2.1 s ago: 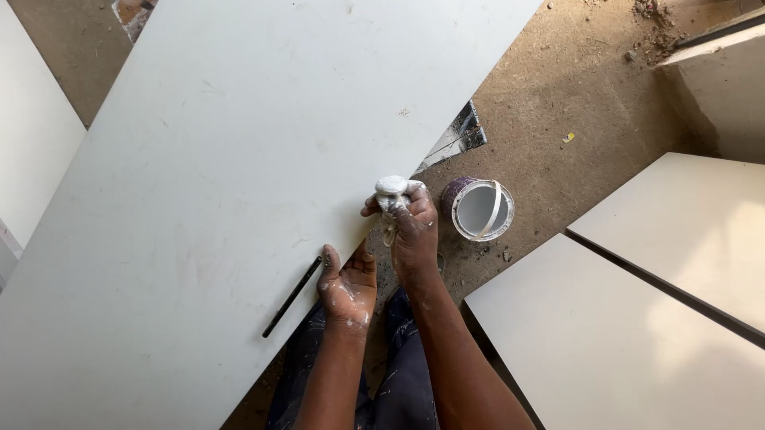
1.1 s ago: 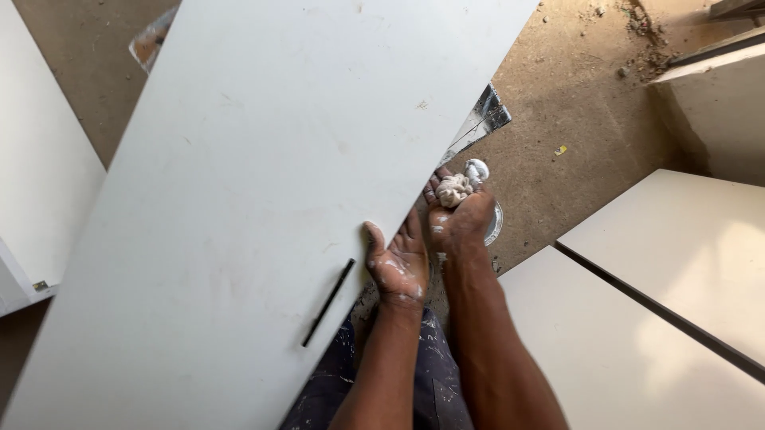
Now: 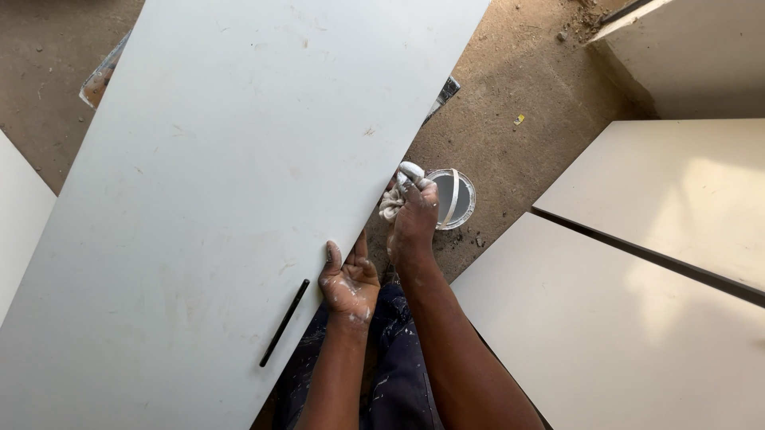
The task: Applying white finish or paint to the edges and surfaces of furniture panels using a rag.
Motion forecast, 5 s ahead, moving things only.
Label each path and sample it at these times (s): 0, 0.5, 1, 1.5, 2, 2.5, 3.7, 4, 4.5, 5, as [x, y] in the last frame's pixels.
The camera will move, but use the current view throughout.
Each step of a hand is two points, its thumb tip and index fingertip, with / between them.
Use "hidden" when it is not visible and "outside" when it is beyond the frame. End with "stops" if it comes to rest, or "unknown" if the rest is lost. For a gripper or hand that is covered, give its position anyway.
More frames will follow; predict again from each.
paint-soaked white rag: [400, 186] [395, 215] [443, 217] [468, 208] hidden hidden [426, 210] [439, 215] [429, 207] [446, 207]
white door panel with black handle: [233, 191] [225, 184] [251, 159] stops
left hand: [327, 241]/[344, 228] [311, 256]/[328, 243] [391, 258]/[397, 241] [418, 256]/[427, 254] [437, 248]/[436, 246] [430, 244]/[430, 244] [427, 247]/[424, 247] stops
right hand: [404, 173]/[407, 175] [397, 200]/[403, 200] [441, 221]/[443, 220] [466, 209]/[467, 211] [442, 205]/[442, 207] [440, 196]/[438, 194] [436, 204]/[433, 210] [448, 209]/[445, 214] [435, 202]/[434, 206] [454, 204]/[449, 207]

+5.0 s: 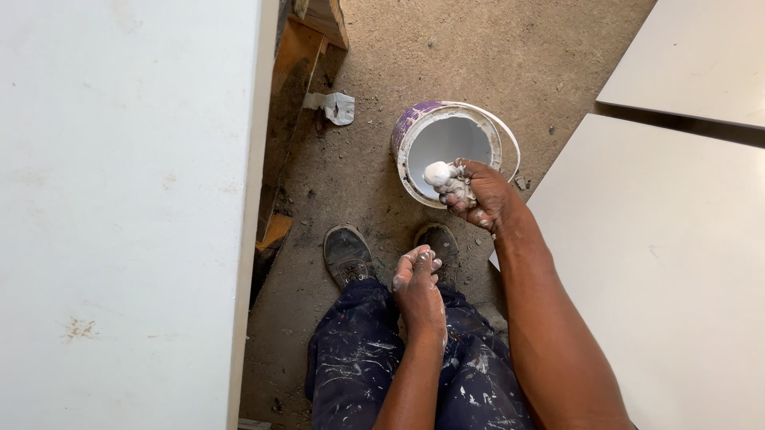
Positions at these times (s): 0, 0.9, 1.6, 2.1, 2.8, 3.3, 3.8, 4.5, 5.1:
paint-soaked white rag: [442, 178] outside outside [322, 126] outside [312, 103] [289, 281] [266, 326] [267, 377]
left hand: [428, 255]/[430, 249] [263, 66]/[248, 166] outside outside/[107, 11] outside/[105, 36] outside/[113, 38] outside/[120, 58] outside/[108, 44] outside/[133, 56]
right hand: [453, 168]/[448, 176] outside outside [323, 131]/[326, 137] outside [333, 110]/[328, 104] [305, 302]/[299, 296] [275, 345]/[270, 320] [286, 392]/[275, 370]

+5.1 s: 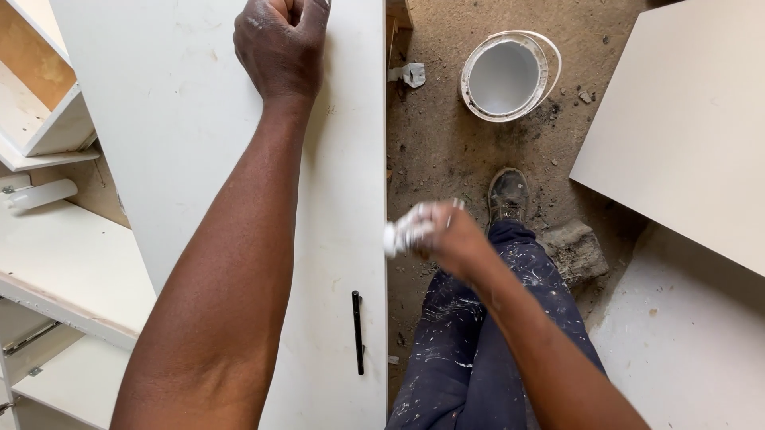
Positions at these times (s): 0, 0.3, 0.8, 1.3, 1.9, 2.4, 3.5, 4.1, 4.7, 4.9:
paint-soaked white rag: [398, 236] [401, 186] [441, 239] [577, 88] [565, 88] [587, 134] hidden [549, 157] [535, 178] [541, 175]
purple paint bucket: [504, 76] [504, 76] [504, 76] [504, 76] [542, 81] [579, 127] [559, 148] stops
left hand: outside/[304, 35] outside/[287, 37] [357, 110]/[378, 122] [527, 245]/[529, 247] [558, 248]/[558, 252] [575, 260]/[580, 267] [547, 233]/[550, 232] stops
right hand: [413, 243]/[402, 233] [422, 194]/[428, 167] [445, 244]/[441, 237] [587, 92]/[587, 91] [573, 86]/[576, 86] [595, 135]/[597, 135] [548, 143]/[551, 147] [566, 149]/[555, 151] [546, 167]/[542, 170] [545, 167]/[542, 172]

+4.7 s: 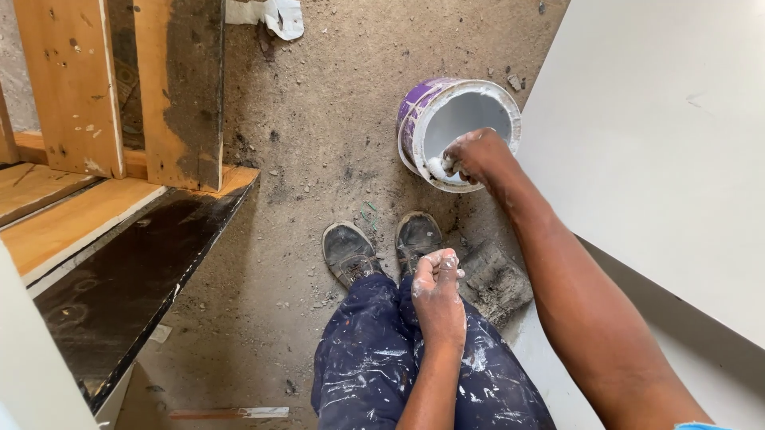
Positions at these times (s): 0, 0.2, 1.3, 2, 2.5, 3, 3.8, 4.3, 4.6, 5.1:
paint-soaked white rag: [439, 167] [446, 163] [439, 153] [304, 313] [90, 218] [26, 204] outside [14, 117] outside [94, 282]
left hand: [451, 256]/[453, 255] [451, 256]/[453, 256] [442, 257]/[448, 258] outside outside outside outside outside outside outside
right hand: [452, 152]/[447, 156] [451, 152]/[448, 159] [448, 135]/[448, 148] [324, 329]/[310, 297] [101, 233]/[132, 200] [41, 215]/[72, 189] outside [18, 123]/[49, 122] outside [104, 289]/[108, 268]

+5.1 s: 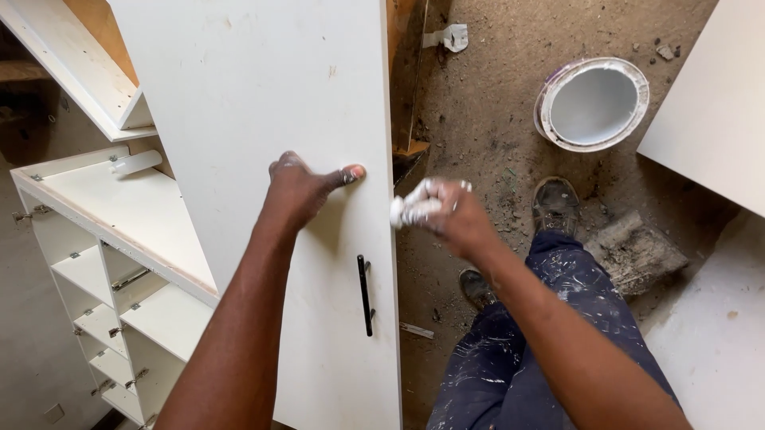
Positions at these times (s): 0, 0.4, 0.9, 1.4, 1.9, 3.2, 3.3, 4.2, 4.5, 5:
paint-soaked white rag: [403, 213] [410, 227] [408, 321] [415, 116] [499, 231] [561, 159] [589, 146] [667, 392] [654, 408] [680, 421]
purple paint bucket: [592, 104] [592, 104] [592, 104] [592, 104] [592, 104] [634, 110] [622, 111] [639, 344] [623, 362] [631, 347]
left hand: [371, 175]/[311, 173] [368, 165]/[308, 162] [363, 163]/[319, 169] [368, 161]/[318, 166] [375, 165]/[327, 174] [589, 267]/[571, 256] [589, 276]/[573, 263] [549, 355]/[550, 352] [527, 341]/[532, 339] [529, 349]/[537, 340]
right hand: [408, 215]/[406, 208] [416, 238]/[426, 218] [413, 324]/[414, 323] [429, 108]/[423, 108] [515, 221]/[492, 214] [561, 168]/[576, 149] [588, 162]/[607, 138] [672, 414]/[671, 393] [659, 429]/[658, 411] outside/[661, 422]

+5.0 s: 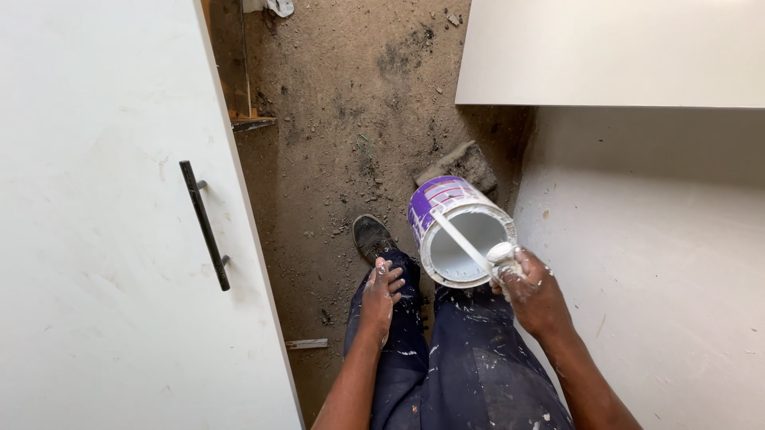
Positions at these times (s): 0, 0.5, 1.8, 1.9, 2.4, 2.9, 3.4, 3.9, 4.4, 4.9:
paint-soaked white rag: [503, 257] [522, 216] [450, 160] [447, 154] [443, 162] [440, 170] [431, 178] [428, 176] [308, 180] [208, 105]
purple paint bucket: [461, 233] [478, 204] [456, 167] stops
left hand: [377, 260]/[390, 263] [380, 261]/[392, 262] [429, 253]/[417, 252] [430, 249]/[417, 248] [419, 250]/[409, 251] [414, 249]/[406, 251] [413, 247]/[405, 249] [394, 242]/[387, 236] [151, 145]/[132, 173] [115, 54]/[128, 131]
right hand: [500, 271]/[494, 270] [520, 223]/[510, 217] [446, 159]/[450, 153] [443, 156]/[443, 155] [452, 158]/[458, 166] [453, 159]/[445, 164] [437, 164]/[434, 173] [430, 159]/[424, 168] [314, 174]/[309, 166] [212, 98]/[211, 97]

